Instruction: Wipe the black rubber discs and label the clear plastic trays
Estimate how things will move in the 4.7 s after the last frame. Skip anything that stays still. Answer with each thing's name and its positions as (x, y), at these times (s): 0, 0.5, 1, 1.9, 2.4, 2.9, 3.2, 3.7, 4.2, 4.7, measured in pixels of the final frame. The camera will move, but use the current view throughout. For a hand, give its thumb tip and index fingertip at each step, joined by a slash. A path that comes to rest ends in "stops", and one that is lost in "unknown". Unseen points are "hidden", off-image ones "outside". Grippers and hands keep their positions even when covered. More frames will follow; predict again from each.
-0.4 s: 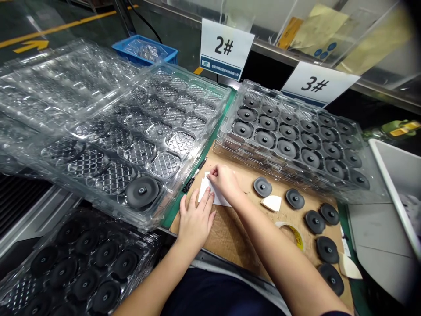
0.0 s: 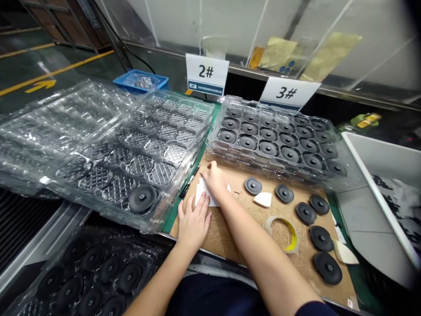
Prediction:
roll of double-sided tape: (282, 234) (282, 234) (282, 234) (283, 232) (298, 239) (282, 253) (270, 255) (273, 267) (249, 227) (249, 223)
left hand: (211, 212)/(211, 197) (210, 195)/(207, 180) (218, 199)/(217, 184) (227, 201)/(227, 187) (241, 210)/(240, 191) (261, 236)/(256, 249) (249, 236)/(247, 249) (258, 261)/(258, 272) (259, 243)/(254, 262) (257, 244)/(255, 254)
right hand: (203, 171)/(208, 166) (237, 209)/(229, 206) (254, 239)/(247, 237) (279, 248)/(271, 236) (306, 257)/(294, 244) (305, 256)/(274, 246) (296, 258)/(261, 247) (286, 249)/(264, 254) (308, 234)/(298, 226) (286, 236)/(282, 238)

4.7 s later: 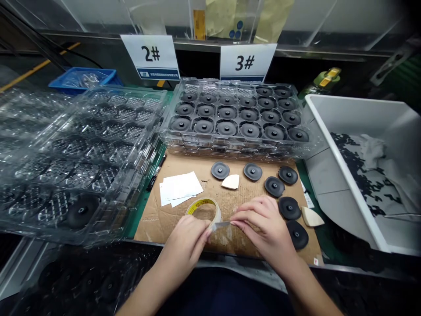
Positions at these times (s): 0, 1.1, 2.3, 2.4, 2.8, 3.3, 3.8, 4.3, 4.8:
roll of double-sided tape: (203, 213) (164, 185) (243, 217) stops
strip of yellow-and-white tape: hidden (262, 239) (232, 213) (229, 212) (219, 217) (214, 218) (189, 249) (189, 184) (191, 183)
left hand: (210, 234)/(210, 243) (174, 197)/(179, 205) (225, 227)/(229, 227) (223, 226)/(227, 227) (211, 223)/(212, 228) (205, 216)/(214, 216) (193, 209)/(201, 203) (184, 201)/(188, 190) (184, 202)/(189, 195)
right hand: (236, 219)/(232, 222) (279, 246)/(278, 254) (246, 205)/(239, 206) (244, 200)/(239, 199) (245, 206)/(244, 197) (229, 224)/(224, 224) (208, 269)/(193, 269) (189, 175)/(193, 178) (190, 175)/(193, 177)

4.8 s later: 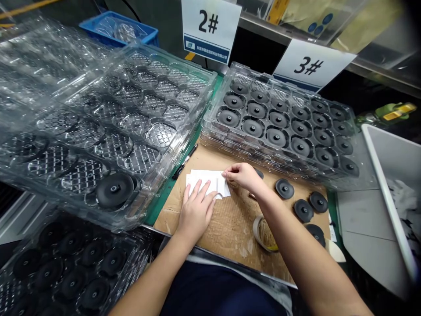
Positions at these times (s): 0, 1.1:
right hand: (222, 175)/(224, 177) (223, 168)/(227, 162)

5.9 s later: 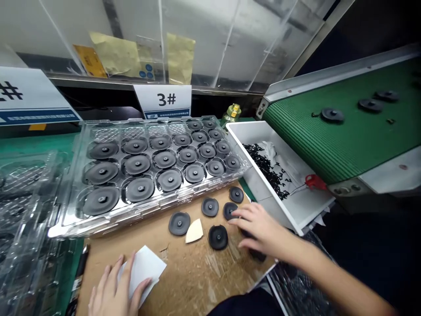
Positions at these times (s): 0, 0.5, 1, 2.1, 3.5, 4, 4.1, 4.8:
stack of white paper slips: (141, 272) (146, 277) (144, 302) outside outside outside outside (130, 315)
black rubber disc: (332, 115) (330, 112) (248, 213) (146, 256) stops
left hand: (141, 277)/(131, 258) (140, 268)/(132, 258) (132, 288)/(132, 284) outside outside/(145, 315) outside/(153, 301) outside/(147, 303) outside/(100, 309)
right hand: (239, 244)/(228, 221) (320, 118)/(338, 89) (248, 220)/(230, 186) outside (190, 309)/(185, 280) (198, 291)/(192, 270) (198, 289)/(193, 267) (194, 286)/(189, 263)

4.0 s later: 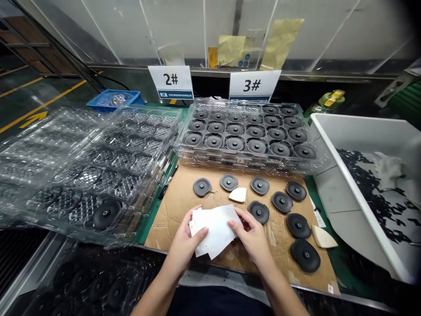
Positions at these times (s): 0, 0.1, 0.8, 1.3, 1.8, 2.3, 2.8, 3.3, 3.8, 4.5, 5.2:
stack of white paper slips: (214, 230) (213, 228) (190, 204) (180, 198) (179, 192) stops
single white paper label: hidden hidden (236, 216) (227, 226) (231, 230) (229, 234) (231, 236) (229, 227) (228, 227) (237, 250) (235, 240)
left hand: (208, 226)/(200, 207) (204, 224)/(197, 206) (177, 200)/(177, 193) (187, 203)/(185, 189) (187, 202)/(188, 188) (190, 219)/(195, 205) (190, 214)/(193, 199) (202, 224)/(204, 211) (214, 231)/(206, 214) (225, 256)/(226, 258) (227, 249)/(232, 249)
right hand: (230, 220)/(229, 209) (231, 219)/(231, 207) (227, 218)/(229, 204) (231, 222)/(225, 210) (235, 230)/(225, 217) (233, 234)/(222, 221) (236, 237)/(224, 224) (236, 227)/(223, 215) (245, 226)/(238, 212) (239, 231)/(237, 213) (237, 251)/(229, 243)

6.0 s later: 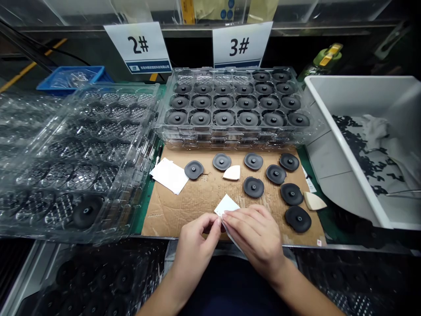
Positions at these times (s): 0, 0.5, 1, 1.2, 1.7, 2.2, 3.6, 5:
single white paper label: (228, 215) (225, 215) (236, 224) (237, 226) (244, 229) (224, 213) (233, 205) (212, 200)
left hand: (221, 222)/(226, 228) (223, 223)/(225, 231) (221, 223)/(223, 233) (224, 226)/(226, 233) (223, 228)/(222, 240) (200, 212)/(200, 223) (227, 223)/(233, 227) (205, 219)/(207, 230)
right hand: (231, 226)/(222, 221) (232, 222)/(224, 220) (236, 213)/(233, 204) (232, 215)/(231, 218) (270, 186)/(274, 184) (271, 199)/(275, 207) (233, 205)/(238, 225) (221, 231)/(210, 220)

